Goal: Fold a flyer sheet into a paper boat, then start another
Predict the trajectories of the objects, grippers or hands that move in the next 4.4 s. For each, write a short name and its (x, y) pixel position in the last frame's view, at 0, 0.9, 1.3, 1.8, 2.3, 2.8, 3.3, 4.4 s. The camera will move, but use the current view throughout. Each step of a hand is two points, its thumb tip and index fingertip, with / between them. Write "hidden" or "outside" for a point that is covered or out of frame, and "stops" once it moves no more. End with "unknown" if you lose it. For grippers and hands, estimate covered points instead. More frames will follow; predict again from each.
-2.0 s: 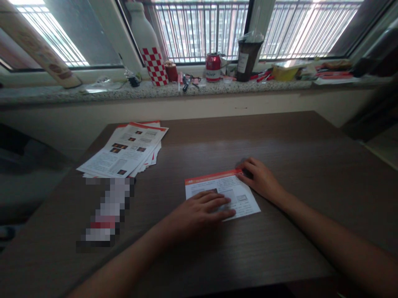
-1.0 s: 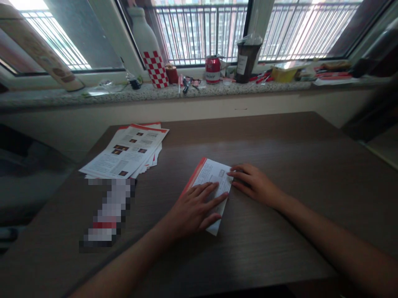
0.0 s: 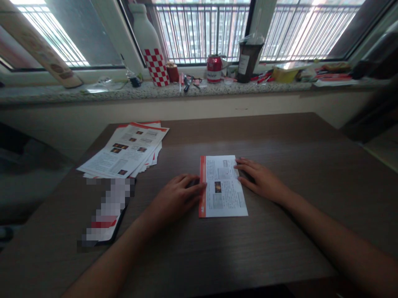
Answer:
red-edged flyer being folded: (222, 185) (221, 185) (221, 185) (221, 184) (221, 184) (221, 184) (221, 185) (220, 175)
right hand: (240, 179)/(234, 170) (240, 180)/(232, 170) (241, 173)/(234, 168) (235, 162)/(236, 162) (233, 152)/(234, 154) (233, 163)/(233, 162) (246, 218)/(232, 196) (245, 204)/(235, 184)

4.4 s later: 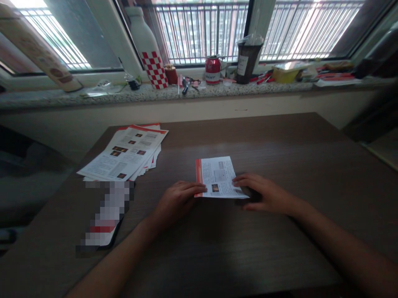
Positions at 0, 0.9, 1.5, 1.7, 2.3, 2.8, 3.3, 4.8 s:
red-edged flyer being folded: (219, 178) (219, 176) (220, 177) (219, 178) (219, 180) (219, 187) stops
left hand: (196, 196)/(207, 192) (199, 194)/(203, 190) (200, 192)/(203, 189) (200, 191)/(201, 193) (200, 190)/(206, 175) (200, 197)/(209, 185) (208, 199)/(209, 189) (205, 182)/(209, 175)
right hand: (244, 208)/(234, 187) (240, 186)/(236, 186) (240, 186)/(235, 186) (239, 184)/(237, 189) (236, 182)/(243, 181) (236, 190)/(229, 183) (234, 189)/(229, 179) (230, 176)/(230, 171)

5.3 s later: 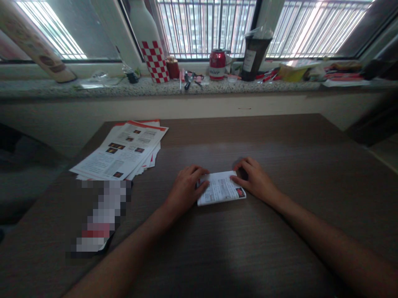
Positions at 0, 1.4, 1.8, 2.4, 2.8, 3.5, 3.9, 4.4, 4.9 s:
left hand: (206, 182)/(209, 176) (206, 181)/(207, 175) (206, 181)/(211, 173) (217, 192)/(225, 184) (221, 196)/(225, 182) stops
right hand: (233, 176)/(234, 171) (233, 176)/(233, 171) (232, 177)/(229, 174) (231, 177)/(229, 175) (231, 178)/(228, 175) (230, 191)/(223, 178) (228, 196)/(223, 180) (226, 198)/(224, 180) (228, 192)/(224, 181)

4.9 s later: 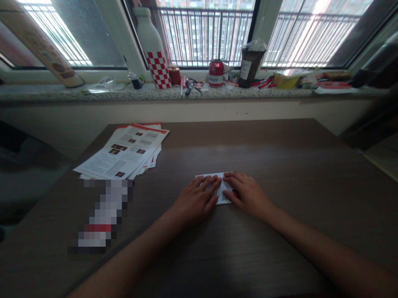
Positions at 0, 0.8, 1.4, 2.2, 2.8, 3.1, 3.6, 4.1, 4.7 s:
red-edged flyer being folded: (219, 188) (219, 188) (219, 189) (219, 189) (213, 191) (212, 195) (216, 196) stops
left hand: (219, 198)/(222, 181) (216, 196)/(223, 184) (220, 203)/(223, 184) (211, 203)/(221, 185) (201, 211)/(210, 194) (208, 217)/(213, 201) (221, 213)/(230, 198) stops
right hand: (225, 192)/(222, 181) (225, 194)/(219, 179) (223, 201)/(219, 180) (223, 201)/(219, 179) (224, 200)/(219, 182) (227, 190)/(223, 182) (229, 186)/(222, 180) (226, 174)/(229, 176) (226, 172)/(226, 173)

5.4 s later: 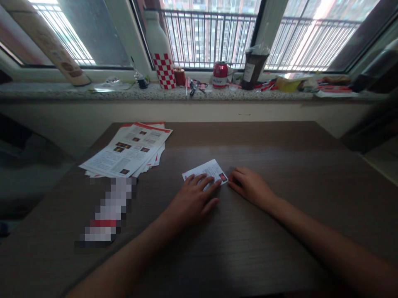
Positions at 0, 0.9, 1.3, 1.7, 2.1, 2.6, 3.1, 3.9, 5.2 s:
red-edged flyer being folded: (205, 176) (208, 177) (208, 177) (209, 176) (211, 177) (211, 177) (213, 174) (217, 172) (218, 172)
left hand: (218, 200)/(222, 183) (220, 205)/(227, 191) (220, 205)/(227, 191) (220, 206)/(227, 190) (222, 208)/(229, 192) (221, 208)/(228, 189) (218, 206)/(226, 190) (212, 195)/(216, 186) (209, 185)/(220, 170)
right hand: (229, 182)/(233, 185) (228, 177)/(230, 178) (228, 163)/(228, 165) (228, 163)/(229, 165) (228, 174)/(229, 173) (230, 188)/(230, 182) (231, 191)/(226, 175) (231, 200)/(222, 188) (236, 191)/(228, 187)

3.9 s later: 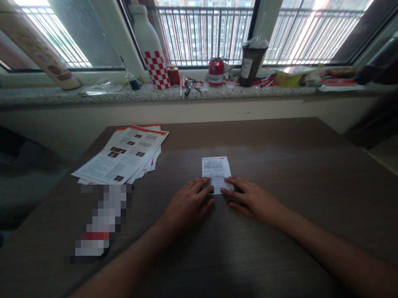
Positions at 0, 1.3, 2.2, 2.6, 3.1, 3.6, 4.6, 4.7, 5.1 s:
red-edged flyer being folded: (216, 175) (217, 175) (207, 174) (207, 175) (208, 174) (214, 179) (219, 182) stops
left hand: (211, 201)/(215, 191) (208, 190)/(219, 173) (197, 188)/(208, 182) (207, 196)/(213, 185) (207, 194)/(212, 182) (212, 205)/(219, 191) (219, 214)/(227, 202) stops
right hand: (231, 205)/(222, 192) (236, 195)/(228, 191) (237, 196)/(232, 191) (237, 194)/(230, 189) (238, 196)/(228, 187) (239, 189)/(234, 187) (234, 190)/(224, 181) (234, 191)/(223, 181) (232, 190)/(223, 177)

